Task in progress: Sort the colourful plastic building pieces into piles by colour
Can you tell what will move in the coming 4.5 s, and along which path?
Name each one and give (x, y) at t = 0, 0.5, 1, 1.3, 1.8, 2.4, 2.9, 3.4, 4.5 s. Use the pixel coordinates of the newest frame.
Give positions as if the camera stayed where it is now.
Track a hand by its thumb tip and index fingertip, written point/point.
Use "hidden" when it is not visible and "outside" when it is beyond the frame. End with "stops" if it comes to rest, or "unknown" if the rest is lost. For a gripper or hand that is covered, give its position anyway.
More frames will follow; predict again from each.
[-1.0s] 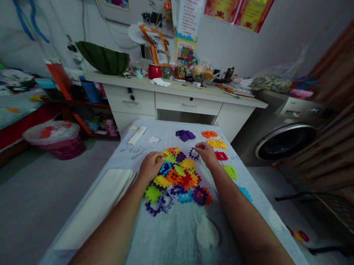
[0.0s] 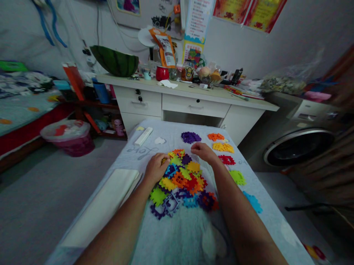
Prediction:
solid purple square piece: (186, 159) (189, 153) (190, 148) (190, 148) (190, 148) (195, 141) stops
orange open-frame piece: (179, 152) (179, 152) (179, 152) (179, 152) (179, 152) (179, 152) (179, 152) (179, 151) (212, 133)
right hand: (192, 151)/(191, 151) (193, 152)/(193, 149) (200, 150)/(197, 148) (193, 153)/(194, 144) (192, 151)/(193, 146) (197, 144)/(201, 142) (199, 145)/(200, 142) (185, 151)/(179, 151) (215, 134)/(214, 133)

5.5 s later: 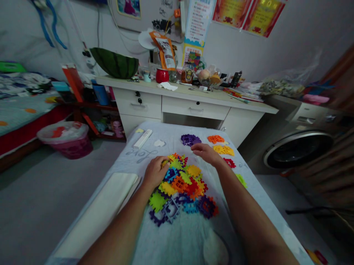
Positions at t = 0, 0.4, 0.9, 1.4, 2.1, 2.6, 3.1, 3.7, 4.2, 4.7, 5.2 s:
orange square piece: hidden hidden (181, 159) (191, 152) (196, 157) (220, 137) stops
green triangular piece: hidden hidden hidden hidden (191, 158) (191, 158) (191, 158) (191, 158) (191, 157) (200, 159) (249, 172)
right hand: (194, 152)/(192, 150) (181, 159)/(178, 158) (182, 163)/(178, 160) (194, 152)/(194, 150) (197, 161)/(196, 156) (219, 139)/(221, 138) (228, 142)/(226, 141) (218, 147)/(219, 145) (198, 157)/(195, 157) (206, 161)/(205, 159) (256, 176)/(254, 174)

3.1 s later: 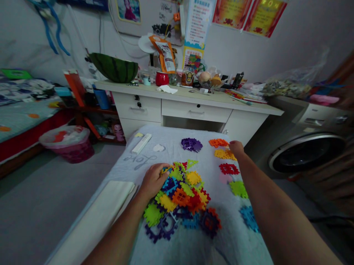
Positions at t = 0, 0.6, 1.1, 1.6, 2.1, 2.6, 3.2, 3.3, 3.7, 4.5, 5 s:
green triangular piece: (191, 163) (191, 163) (191, 164) (201, 165) (255, 181) (249, 192) (252, 195) (252, 196) (252, 196) hidden hidden
green perforated piece: (178, 167) (178, 167) (178, 167) (178, 167) (178, 167) (178, 167) (178, 167) (178, 167) (187, 167) (235, 187) (241, 190)
right hand: (231, 146)/(229, 145) (220, 152)/(221, 149) (198, 163)/(195, 163) (208, 167)/(206, 166) (262, 185)/(260, 183) (258, 198)/(252, 191) (230, 180)/(226, 178) (208, 178)/(204, 175) (193, 168)/(187, 164) (236, 184)/(232, 179) (204, 188)/(197, 179)

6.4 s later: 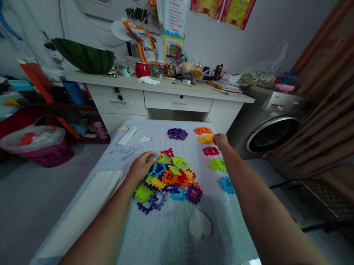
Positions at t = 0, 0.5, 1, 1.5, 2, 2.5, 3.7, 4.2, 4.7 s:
small lime green piece: (174, 170) (174, 170) (174, 170) (208, 158) (228, 162) stops
solid red square piece: (181, 179) (181, 179) (181, 179) (181, 179) (181, 179) (181, 179) (186, 165) (221, 143) (217, 150)
right hand: (212, 136)/(212, 136) (212, 141)/(210, 139) (186, 167)/(185, 162) (212, 156)/(212, 155) (233, 164)/(231, 162) (199, 167)/(197, 163) (193, 168)/(189, 164) (224, 145)/(224, 145) (220, 152)/(220, 152)

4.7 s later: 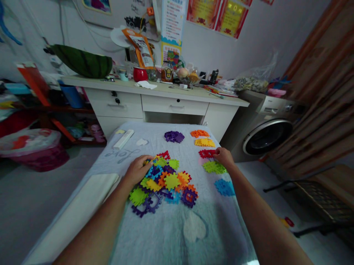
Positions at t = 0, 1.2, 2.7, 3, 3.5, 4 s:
lime green square piece: (172, 181) (202, 166) (216, 167) (216, 167) (216, 167) hidden
lime green square piece: (174, 164) (174, 164) (179, 161) (188, 163) (188, 164) (225, 164)
right hand: (216, 155)/(216, 155) (203, 162)/(203, 161) (184, 161)/(184, 159) (190, 167)/(190, 164) (188, 169)/(189, 160) (227, 169)/(222, 159)

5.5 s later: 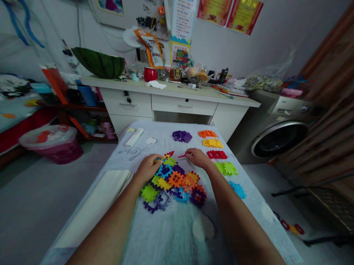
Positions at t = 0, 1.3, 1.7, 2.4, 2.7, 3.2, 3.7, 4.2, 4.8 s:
small red piece: (182, 156) (220, 154) (220, 154) hidden hidden hidden hidden hidden hidden
red perforated piece: (170, 154) (170, 154) (174, 153) (213, 151) (216, 154) (218, 154) stops
right hand: (187, 156)/(186, 158) (182, 153)/(178, 150) (177, 155)/(173, 153) (217, 153)/(214, 151) (222, 153)/(219, 150) (224, 154)/(223, 153) (224, 154)/(223, 153) (224, 156)/(222, 154) (203, 176)/(193, 169)

